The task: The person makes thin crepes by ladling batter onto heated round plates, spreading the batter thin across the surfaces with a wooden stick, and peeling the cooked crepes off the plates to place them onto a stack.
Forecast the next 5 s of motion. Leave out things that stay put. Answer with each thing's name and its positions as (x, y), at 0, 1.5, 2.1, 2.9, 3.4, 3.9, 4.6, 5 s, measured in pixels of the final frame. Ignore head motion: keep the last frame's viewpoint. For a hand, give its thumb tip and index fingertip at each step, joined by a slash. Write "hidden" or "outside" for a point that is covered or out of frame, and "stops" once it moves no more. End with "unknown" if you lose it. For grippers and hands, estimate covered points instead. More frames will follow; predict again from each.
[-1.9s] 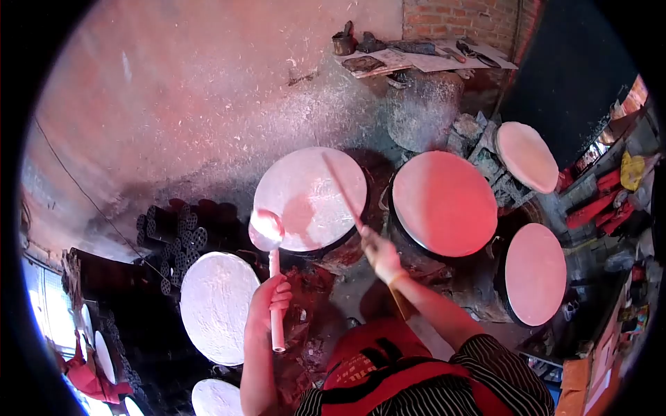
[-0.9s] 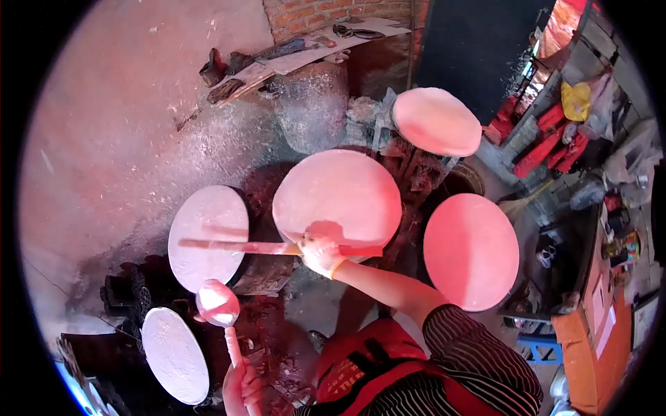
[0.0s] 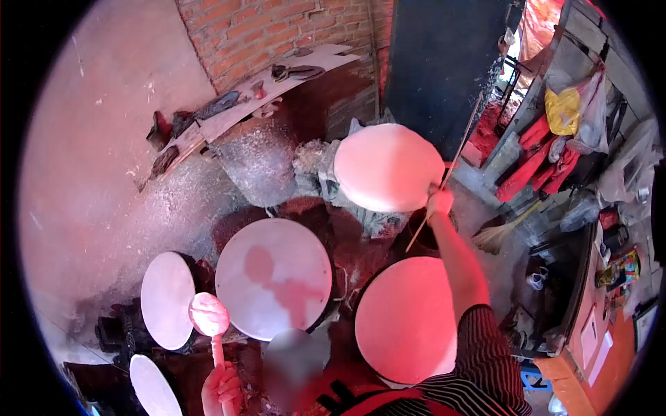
metal ladle with white handle: (218, 348) (207, 306) (202, 366) (229, 389) (240, 397) (249, 407) (211, 414) outside
long flat wooden stick: (447, 177) (299, 334) (294, 328) (281, 292) (286, 283) (293, 323) (246, 343) (235, 326)
left hand: (216, 371)/(219, 380) (211, 316)/(211, 302) (211, 370)/(213, 377) (234, 390)/(241, 397) (240, 399)/(252, 395) (244, 409)/(259, 405) (208, 415)/outside outside
right hand: (434, 183)/(434, 188) (292, 343)/(297, 332) (290, 331)/(294, 319) (297, 301)/(291, 294) (303, 292)/(297, 287) (328, 329)/(319, 326) (244, 363)/(241, 352) (238, 337)/(235, 334)

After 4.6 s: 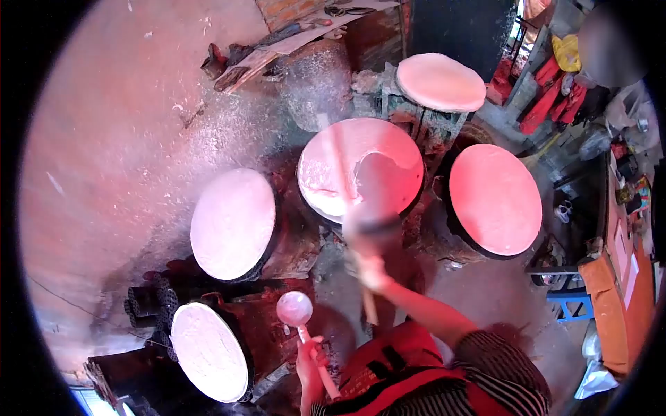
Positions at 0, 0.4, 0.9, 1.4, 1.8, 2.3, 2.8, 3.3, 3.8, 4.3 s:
metal ladle with white handle: (305, 337) (293, 364) (315, 345) (366, 311) (381, 290) (359, 287) (344, 299) (337, 245) (337, 232) (335, 323)
long flat wooden stick: (352, 224) (322, 225) (345, 252) (401, 232) (407, 193) (408, 196) (400, 206) (419, 235) (428, 219) (399, 276)
left hand: (302, 339)/(320, 341) (298, 367)/(311, 367) (307, 350)/(330, 350) (370, 317)/(382, 317) (374, 299)/(386, 292) (360, 297)/(371, 300) (349, 310)/(357, 310) (344, 249)/(344, 256) (339, 234)/(343, 236) (339, 321)/(342, 330)
right hand: (350, 249)/(344, 238) (326, 238)/(322, 236) (348, 261)/(345, 255) (421, 243)/(411, 238) (413, 201)/(409, 192) (410, 208)/(409, 200) (407, 225)/(407, 214) (435, 261)/(433, 246) (427, 230)/(424, 218) (407, 299)/(403, 278)

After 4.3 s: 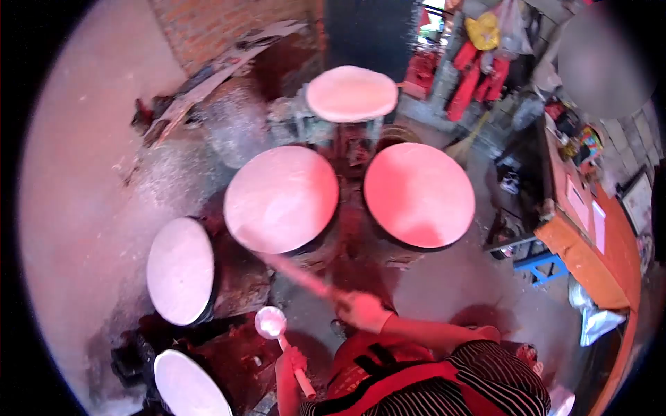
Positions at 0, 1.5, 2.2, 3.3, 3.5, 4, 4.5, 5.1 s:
metal ladle with white handle: (284, 345) (373, 286) (340, 289) (374, 257) (360, 244) (287, 180) (361, 243) (513, 408)
long flat wooden stick: (328, 291) (387, 295) (350, 302) (387, 271) (374, 258) (298, 193) (377, 255) (464, 410)
thin round crepe: (418, 194) (418, 194) (420, 193) (420, 102) (402, 70) (352, 95) stops
left hand: (287, 343)/(292, 350) (375, 293)/(379, 287) (343, 295)/(347, 294) (377, 265)/(382, 260) (363, 252)/(368, 246) (293, 186)/(299, 186) (371, 253)/(375, 251) (516, 405)/(511, 404)
right hand: (340, 311)/(332, 292) (432, 237)/(420, 211) (425, 240)/(424, 234) (433, 76)/(430, 73) (423, 25)/(425, 28) (388, 97)/(387, 98) (373, 154)/(362, 158) (478, 369)/(470, 367)

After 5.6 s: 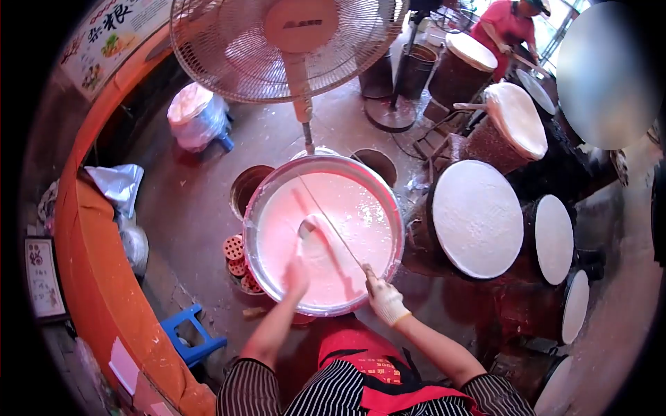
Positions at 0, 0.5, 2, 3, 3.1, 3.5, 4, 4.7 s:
metal ladle with white handle: (305, 248) (343, 266) outside outside outside outside hidden hidden
long flat wooden stick: (352, 255) (384, 312) outside outside outside outside outside outside
left hand: (302, 263)/(301, 255) (339, 264)/(353, 268) outside outside outside outside unknown
right hand: (369, 287)/(369, 268) (400, 353)/(406, 332) outside outside outside outside outside outside

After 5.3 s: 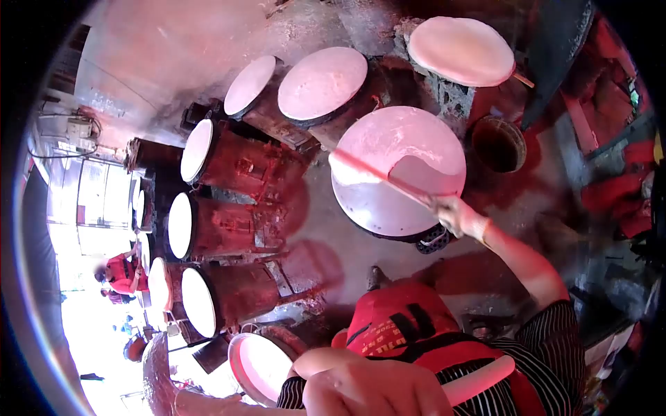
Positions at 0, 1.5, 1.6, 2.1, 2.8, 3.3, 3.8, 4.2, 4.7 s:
metal ladle with white handle: (281, 410) (259, 292) (262, 293) (294, 288) (321, 290) (316, 275) (320, 279) (339, 223) (315, 243)
long flat wooden stick: (416, 193) (356, 242) (328, 231) (367, 245) (454, 218) (408, 224) (430, 229) (428, 255) (434, 239)
left hand: outside (268, 301)/(275, 295) (272, 302)/(279, 295) (306, 299)/(309, 300) (334, 299)/(338, 303) (319, 287)/(322, 286) (321, 285)/(327, 286) (343, 229)/(342, 231) (315, 247)/(321, 253)
right hand: (433, 211)/(426, 210) (349, 247)/(357, 236) (323, 240)/(329, 228) (369, 261)/(367, 250) (458, 231)/(456, 217) (402, 244)/(409, 231) (421, 233)/(429, 222) (415, 284)/(424, 272) (424, 253)/(432, 238)

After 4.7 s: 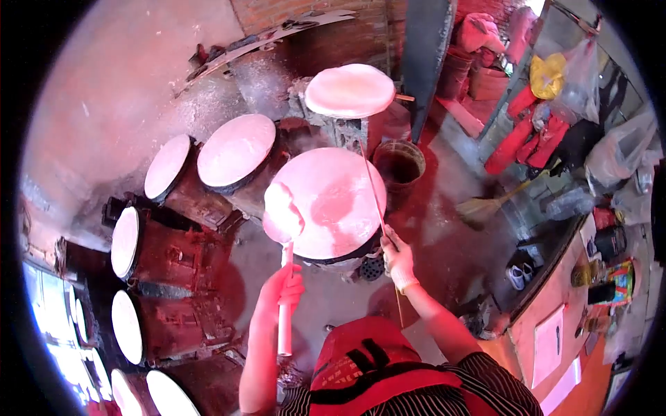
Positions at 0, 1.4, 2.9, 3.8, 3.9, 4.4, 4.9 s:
metal ladle with white handle: (286, 262) (142, 342) (137, 406) (108, 359) (96, 329) (102, 228) (100, 223)
long flat wooden stick: (383, 229) (133, 282) (78, 369) (99, 311) (100, 280) (121, 202) (127, 213)
thin round crepe: (125, 241) (125, 241) (109, 397) (125, 395) stops
left hand: (287, 267)/(295, 271) (143, 340)/(143, 341) (136, 402)/(136, 402) (108, 355)/(109, 356) (96, 326)/(98, 326) (103, 228)/(103, 231) (101, 221)/(101, 225)
right hand: (381, 244)/(381, 230) (142, 275)/(144, 271) (79, 375)/(80, 375) (102, 306)/(106, 309) (104, 270)/(108, 274) (124, 198)/(126, 199) (128, 214)/(129, 213)

